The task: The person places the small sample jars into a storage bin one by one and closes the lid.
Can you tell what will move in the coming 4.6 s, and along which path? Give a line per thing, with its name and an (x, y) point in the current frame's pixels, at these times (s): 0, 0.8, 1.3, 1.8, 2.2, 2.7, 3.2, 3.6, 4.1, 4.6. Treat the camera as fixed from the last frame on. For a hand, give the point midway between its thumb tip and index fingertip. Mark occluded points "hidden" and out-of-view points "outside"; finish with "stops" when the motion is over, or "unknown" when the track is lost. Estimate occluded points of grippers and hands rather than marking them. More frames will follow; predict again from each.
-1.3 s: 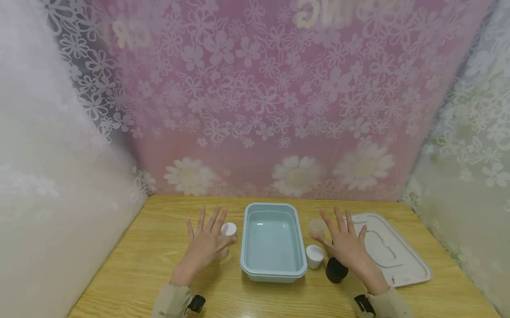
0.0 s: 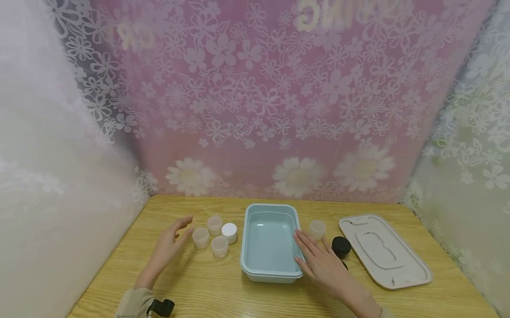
small translucent jar: (201, 238) (201, 237) (199, 230) (209, 223) (228, 217) (259, 223) (279, 242) (285, 257) (287, 263) (289, 265)
left hand: (199, 223) (208, 235) (207, 227) (217, 220) (237, 215) (267, 222) (287, 242) (293, 259) (298, 261) (289, 234)

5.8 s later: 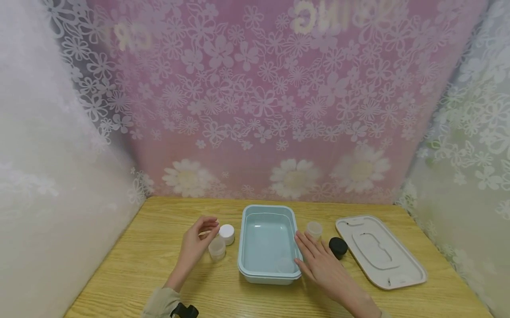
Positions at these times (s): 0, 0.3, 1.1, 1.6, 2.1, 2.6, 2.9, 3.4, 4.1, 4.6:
small translucent jar: (217, 249) (217, 249) (218, 245) (224, 232) (238, 223) (258, 227) (266, 232) (276, 241) (279, 246) (282, 250)
left hand: (225, 223) (224, 236) (227, 243) (232, 229) (247, 221) (266, 226) (275, 231) (285, 241) (286, 244) (290, 243)

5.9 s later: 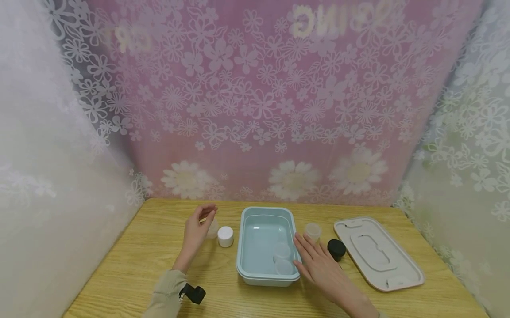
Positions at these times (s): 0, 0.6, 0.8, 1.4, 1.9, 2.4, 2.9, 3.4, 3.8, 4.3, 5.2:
small translucent jar: (212, 230) (212, 230) (211, 228) (211, 220) (221, 213) (244, 213) (264, 224) (271, 228) (271, 234) (277, 234) (280, 236)
left hand: (222, 208) (215, 221) (216, 224) (218, 217) (229, 210) (252, 211) (272, 222) (278, 226) (278, 233) (282, 232) (275, 216)

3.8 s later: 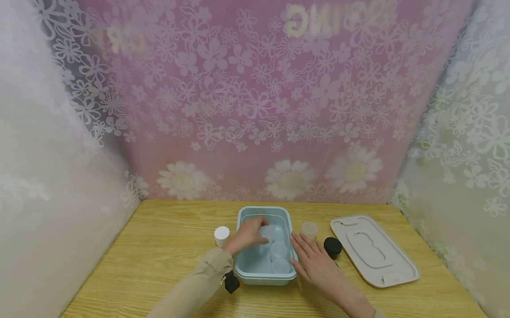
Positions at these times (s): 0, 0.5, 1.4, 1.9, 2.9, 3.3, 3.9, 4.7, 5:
small white jar: (222, 235) (222, 235) (222, 235) (222, 235) (222, 235) (222, 231) (231, 213) (258, 206) (266, 212)
left hand: (274, 233) (278, 231) (271, 215) (243, 207) (229, 233) (230, 229) (238, 212) (266, 205) (273, 212)

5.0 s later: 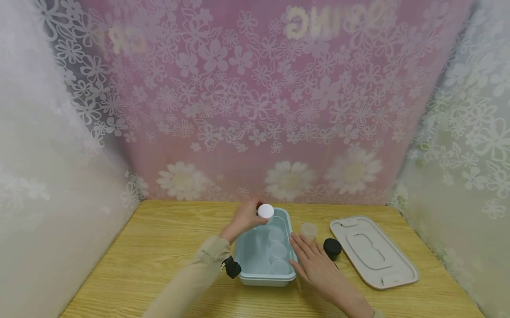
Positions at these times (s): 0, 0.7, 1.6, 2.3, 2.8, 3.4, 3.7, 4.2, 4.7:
small white jar: (265, 213) (263, 226) (264, 230) (269, 225) (275, 223) stops
left hand: (273, 212) (268, 224) (267, 230) (269, 228) (277, 223) (273, 216) (269, 207) (250, 204) (246, 226)

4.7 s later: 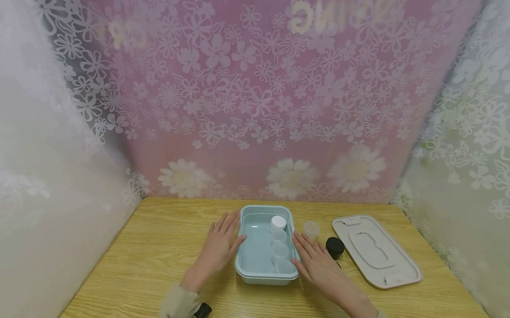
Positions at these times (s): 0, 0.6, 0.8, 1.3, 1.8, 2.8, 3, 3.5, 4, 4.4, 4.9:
small black jar: hidden hidden hidden (330, 271) (330, 271) (325, 243) (318, 237) (284, 237) (260, 250) (255, 260) (255, 265)
left hand: (248, 224) (252, 234) (252, 234) unknown

